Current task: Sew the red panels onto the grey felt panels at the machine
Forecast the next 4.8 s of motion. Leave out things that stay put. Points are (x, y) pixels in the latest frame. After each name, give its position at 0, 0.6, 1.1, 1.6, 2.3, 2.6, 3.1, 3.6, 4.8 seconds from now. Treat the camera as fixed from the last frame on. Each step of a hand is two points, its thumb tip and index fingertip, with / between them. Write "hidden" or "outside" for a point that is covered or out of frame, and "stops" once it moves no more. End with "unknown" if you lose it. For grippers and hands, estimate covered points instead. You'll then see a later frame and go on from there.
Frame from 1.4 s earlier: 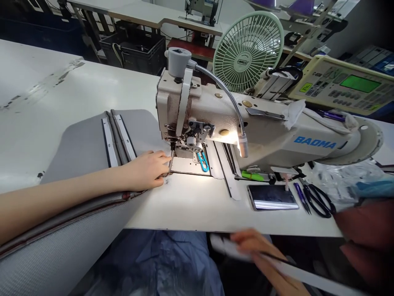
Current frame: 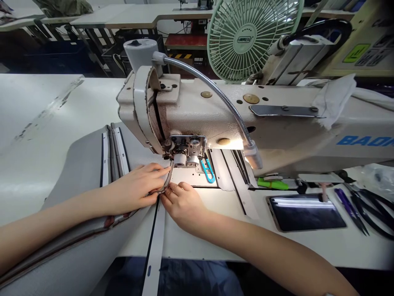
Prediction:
grey felt panel with white strips: (102, 187) (98, 189) (97, 190) (101, 184) (98, 174) (98, 173) (93, 172) (94, 171) (97, 157)
long white strip with black edge: (156, 245) (157, 245) (155, 245) (155, 241) (156, 239) (158, 228) (164, 213) (163, 207) (168, 189)
left hand: (155, 190)/(152, 196) (160, 186)/(154, 191) (160, 184)/(156, 190) (162, 176)/(156, 182) (156, 184)/(162, 183) (158, 178)/(162, 180) (169, 169)/(170, 173) (160, 190)/(171, 178) (162, 192)/(169, 176)
right hand: (165, 199)/(165, 198) (167, 193)/(165, 191) (166, 200)/(163, 191) (168, 195)/(163, 185) (152, 237)/(149, 208) (157, 230)/(160, 200) (159, 214)/(165, 189) (154, 265)/(157, 214) (167, 218)/(165, 208)

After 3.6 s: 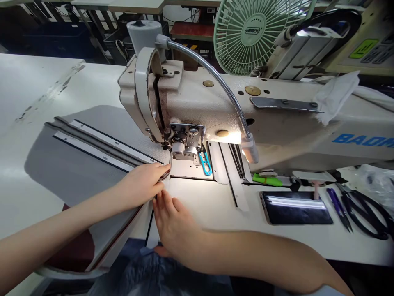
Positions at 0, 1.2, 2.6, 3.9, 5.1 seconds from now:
grey felt panel with white strips: (95, 156) (99, 143) (99, 121) (98, 104) (96, 99)
long white strip with black edge: (160, 196) (166, 179) hidden hidden hidden
left hand: (158, 178)/(170, 169) (160, 181)/(167, 167) (167, 159)/(167, 163) (157, 159)/(168, 156) (159, 153)/(166, 154)
right hand: (150, 247)/(154, 201) (164, 205)/(162, 196) (168, 176)/(167, 178) (174, 166)/(172, 161) (174, 165)/(170, 164)

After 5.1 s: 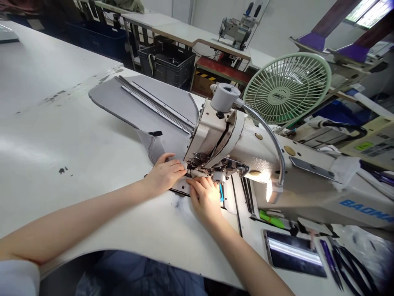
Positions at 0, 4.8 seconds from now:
left hand: (182, 171)/(187, 173) outside/(167, 266)

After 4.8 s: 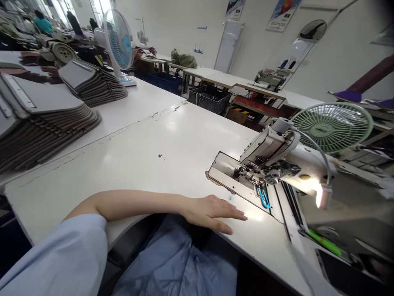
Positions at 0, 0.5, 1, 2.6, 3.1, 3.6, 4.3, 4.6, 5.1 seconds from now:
dark red panel: hidden (200, 211) (181, 192) (177, 172) (171, 178) (164, 204) (211, 226) (212, 221) (212, 222)
grey felt panel with white strips: (18, 95) (18, 95) (18, 95) (18, 95) (36, 96) (201, 111) (222, 165) (228, 164) (229, 165)
left hand: (232, 232)/(246, 219) (179, 179)/(191, 180) (185, 151)/(190, 152) unknown

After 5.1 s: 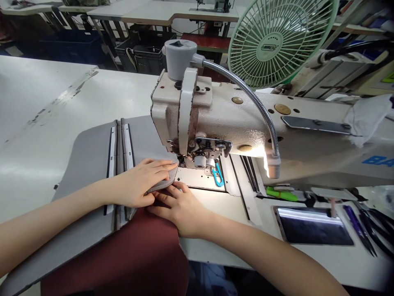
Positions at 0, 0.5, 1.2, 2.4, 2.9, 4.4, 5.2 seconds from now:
dark red panel: (135, 259) (137, 258) (137, 252) (145, 250) (142, 247) (112, 230) (132, 220)
grey felt panel with white strips: (114, 177) (117, 175) (118, 172) (123, 164) (124, 157) (117, 150) (126, 148)
left hand: (150, 192)/(165, 187) (159, 190)/(170, 183) (160, 191)/(170, 185) (172, 171)/(174, 173) (171, 170)/(176, 167) (174, 175)/(172, 173) (151, 185)/(156, 181)
right hand: (162, 219)/(149, 209) (169, 215)/(155, 205) (170, 214)/(155, 204) (180, 202)/(166, 188) (183, 200)/(168, 181) (156, 230)/(146, 199) (161, 233)/(147, 220)

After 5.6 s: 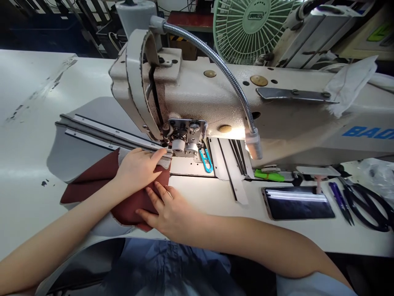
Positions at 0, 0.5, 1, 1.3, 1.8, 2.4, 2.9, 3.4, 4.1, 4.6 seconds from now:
dark red panel: (123, 201) (127, 203) (127, 203) (128, 203) (127, 204) (128, 192) (133, 200) (132, 201) (131, 186) (116, 166)
grey felt panel with white strips: (105, 138) (103, 137) (103, 137) (104, 136) (103, 137) (102, 133) (104, 132) (103, 133) (104, 129) (103, 125)
left hand: (157, 165)/(162, 154) (155, 166)/(168, 156) (155, 167)/(165, 153) (155, 167)/(166, 155) (153, 169)/(167, 154) (159, 160)/(168, 151) (161, 166)/(168, 157) (160, 165)/(168, 157) (162, 157)/(165, 156) (166, 156)/(164, 161)
right hand: (151, 221)/(140, 209) (150, 220)/(138, 208) (150, 221)/(138, 208) (150, 220)/(138, 209) (150, 219)/(138, 209) (157, 206)/(143, 199) (156, 205)/(145, 198) (150, 209)/(142, 198) (155, 197)/(142, 190) (159, 186)/(148, 183)

